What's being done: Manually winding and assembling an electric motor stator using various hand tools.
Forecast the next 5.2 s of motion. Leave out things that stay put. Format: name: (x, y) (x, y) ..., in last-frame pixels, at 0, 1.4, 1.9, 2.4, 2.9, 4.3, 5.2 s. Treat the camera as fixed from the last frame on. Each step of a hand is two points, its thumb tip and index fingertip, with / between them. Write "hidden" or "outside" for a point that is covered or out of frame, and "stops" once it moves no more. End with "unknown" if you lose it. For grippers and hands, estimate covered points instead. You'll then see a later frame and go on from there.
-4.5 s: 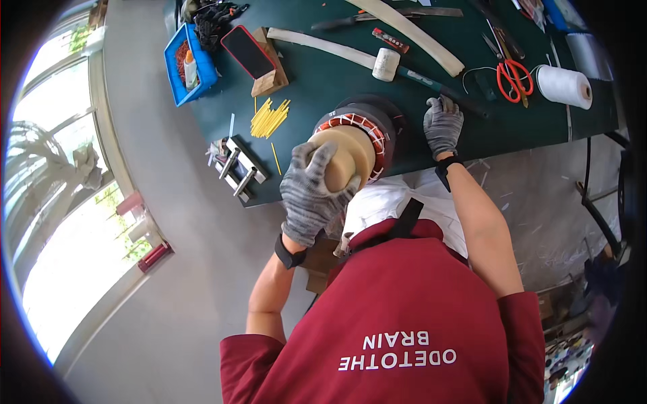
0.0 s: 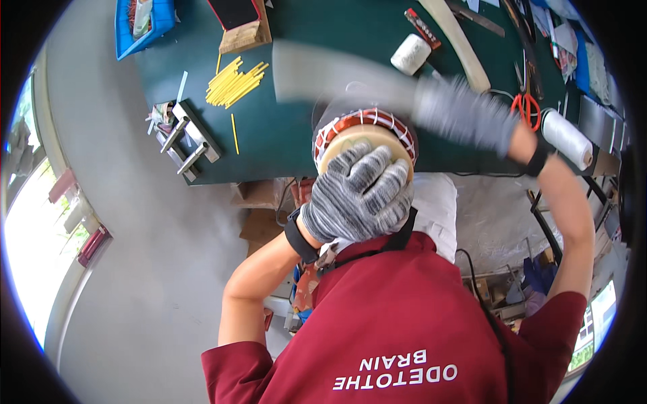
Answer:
round beige forming plug: (365, 157) (363, 184) stops
white mallet with green handle: (423, 65) (417, 90) outside (406, 87) (427, 96) (411, 105) (410, 97)
tapered off-white shaping stick: (354, 81) (309, 182) (231, 205) (224, 181) (254, 248) (273, 118) (260, 177)
left hand: (398, 215)/(405, 196) (436, 124)/(416, 117) (338, 137)/(320, 139) (341, 136)/(327, 140) (346, 185)/(334, 130) (434, 132)/(386, 137) (226, 279)/(240, 257)
right hand: (424, 110)/(429, 107) (448, 114)/(441, 109) (428, 55)/(419, 52) (430, 108)/(419, 96) (436, 119)/(438, 104) (427, 128)/(424, 118) (432, 124)/(420, 105)

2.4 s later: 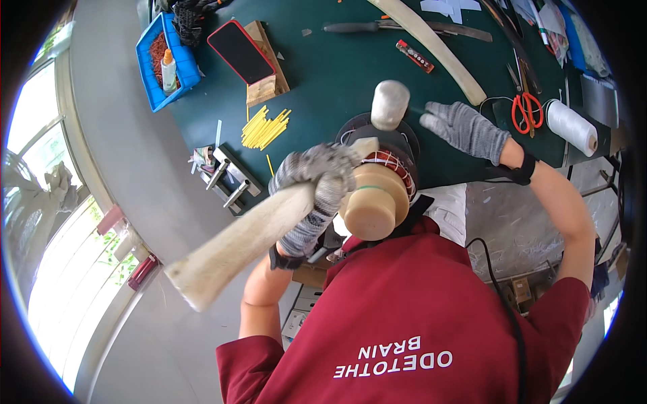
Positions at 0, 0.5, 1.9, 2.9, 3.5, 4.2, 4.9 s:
round beige forming plug: (373, 204) (373, 204) (373, 204) (373, 204) (373, 204) (380, 195) (337, 85)
white mallet with green handle: (412, 112) (431, 118) (420, 129) (415, 123) (420, 76) (444, 75) (444, 80)
tapered off-white shaping stick: (273, 220) (295, 260) (296, 175) (295, 217) (232, 164) (361, 73) (361, 73)
left hand: (347, 182)/(340, 182) (361, 211)/(346, 171) (410, 171)/(382, 175) (278, 278)/(286, 267) (255, 134)/(274, 145) (385, 218)/(401, 194) (339, 95)/(324, 63)
right hand: (434, 130)/(423, 120) (438, 140)/(440, 125) (434, 147)/(431, 138) (437, 144)/(424, 128) (432, 109)/(429, 101) (462, 89)/(463, 78) (496, 163)/(493, 157)

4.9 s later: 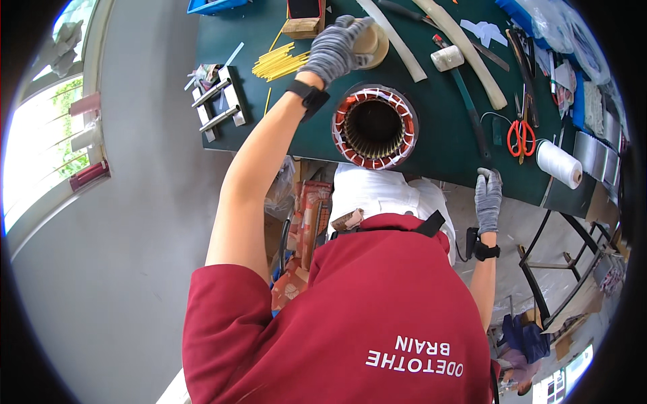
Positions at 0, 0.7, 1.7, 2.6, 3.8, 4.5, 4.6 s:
motor stator with copper windings: (374, 125) (369, 116) (380, 106) (373, 119) stops
round beige forming plug: (368, 44) (355, 40) stops
left hand: (365, 56)/(366, 23) (401, 150)/(385, 141) (364, 159)/(372, 147) (376, 124)/(376, 126) (359, 121)/(340, 94) unknown
right hand: (481, 177)/(480, 171) (417, 136)/(415, 132) (346, 140)/(361, 129) (465, 160)/(462, 154) (429, 133)/(422, 125) (535, 69)/(537, 104) (589, 99)/(581, 119)

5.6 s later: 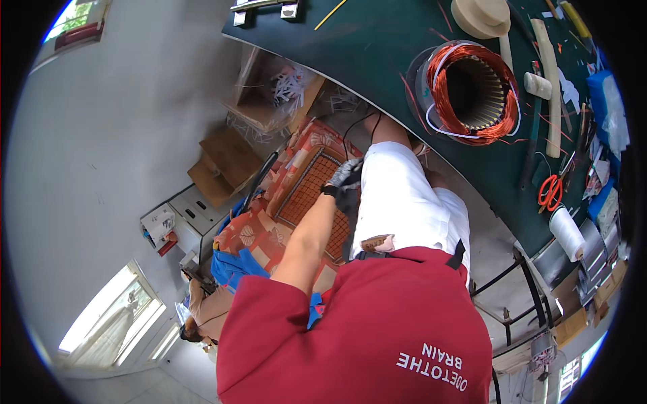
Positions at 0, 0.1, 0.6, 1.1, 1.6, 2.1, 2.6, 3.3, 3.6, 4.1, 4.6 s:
motor stator with copper windings: (468, 93) (468, 93) (468, 93) (468, 93) (468, 93) (473, 96) (470, 95) (463, 115) (471, 103) (472, 92) (466, 99)
left hand: (363, 162)/(366, 164) (328, 200)/(328, 192) (249, 193)/(247, 200) (265, 151)/(263, 157) (288, 127)/(275, 129) (429, 106)/(462, 94) (437, 109)/(461, 102) (450, 101)/(473, 96) (446, 109)/(463, 116) (442, 116)/(456, 126) (443, 106)/(457, 116)
right hand: (449, 277)/(450, 276) (445, 279)/(446, 279) (409, 240)/(410, 242) (388, 222)/(390, 229) (432, 220)/(438, 220) (482, 155)/(487, 146) (487, 119)/(486, 121) (503, 143)/(511, 131) (508, 149)/(517, 139) (486, 130)/(484, 129) (492, 122)/(498, 126)

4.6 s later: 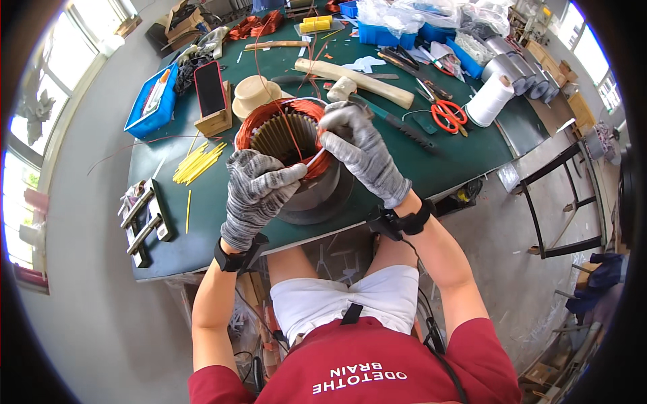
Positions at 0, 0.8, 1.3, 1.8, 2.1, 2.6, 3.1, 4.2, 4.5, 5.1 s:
small dark green plastic card: (424, 122) (424, 122) (424, 122) (437, 123) (352, 238) (214, 248) (227, 232) (236, 216) (293, 176) (306, 180)
long thin metal winding tool: hidden hidden hidden hidden hidden hidden hidden (455, 145) (488, 144) (376, 178)
left hand: (293, 180)/(301, 170) (256, 144)/(232, 152) (309, 58)/(330, 45) (163, 237)/(150, 197) (355, 255)/(347, 214) (225, 236)/(220, 232) (229, 231)/(223, 223) (238, 234)/(232, 226) (292, 202)/(290, 191) (286, 193)/(287, 192)
right hand: (325, 137)/(330, 131) (429, 158)/(434, 142) (419, 139)/(419, 126) (434, 135)/(438, 123) (363, 242)/(353, 227) (405, 167)/(400, 148) (467, 147)/(463, 138) (470, 172)/(471, 160) (478, 181)/(476, 172) (403, 209)/(406, 201)

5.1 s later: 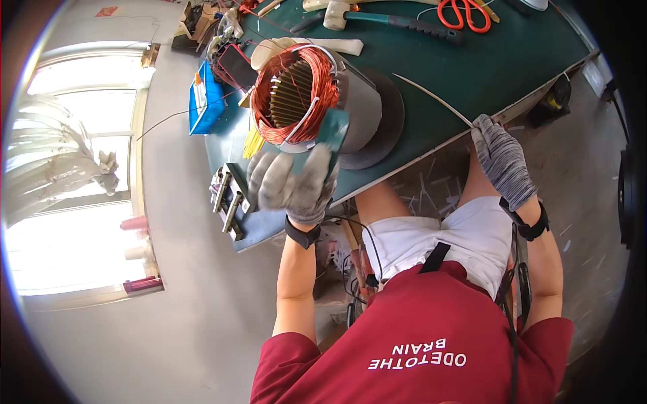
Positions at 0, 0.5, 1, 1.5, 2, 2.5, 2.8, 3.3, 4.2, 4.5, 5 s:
motor stator with copper windings: (311, 99) (310, 96) (310, 95) (298, 105) (308, 98) (303, 103) (305, 102) (303, 101) (311, 100) (310, 101) (304, 103)
small dark green plastic card: (332, 132) (345, 116) (359, 120) (356, 118) (352, 117) (349, 115) (355, 117) (359, 118) hidden hidden (363, 104)
long thin metal winding tool: (437, 99) (406, 104) (408, 105) (410, 63) (428, 60) (430, 96) (406, 94) (400, 94) (476, 87) (441, 61) (439, 104)
left hand: (313, 154)/(309, 154) (339, 141)/(336, 124) (350, 138)/(350, 126) (318, 134)/(301, 124) (323, 130)/(310, 117) (364, 121)/(364, 116) (349, 146)/(341, 125) (361, 138)/(341, 123) (324, 128)/(316, 131) (344, 132)/(323, 119) (363, 126)/(366, 111)
right hand: (477, 132)/(479, 121) (500, 140)/(473, 116) (483, 130)/(460, 111) (451, 70)/(464, 82) (452, 77)/(460, 85) (508, 129)/(484, 104) (504, 113)/(471, 90) (499, 107)/(462, 82) (464, 67)/(484, 87) (457, 67)/(469, 80) (521, 137)/(496, 111)

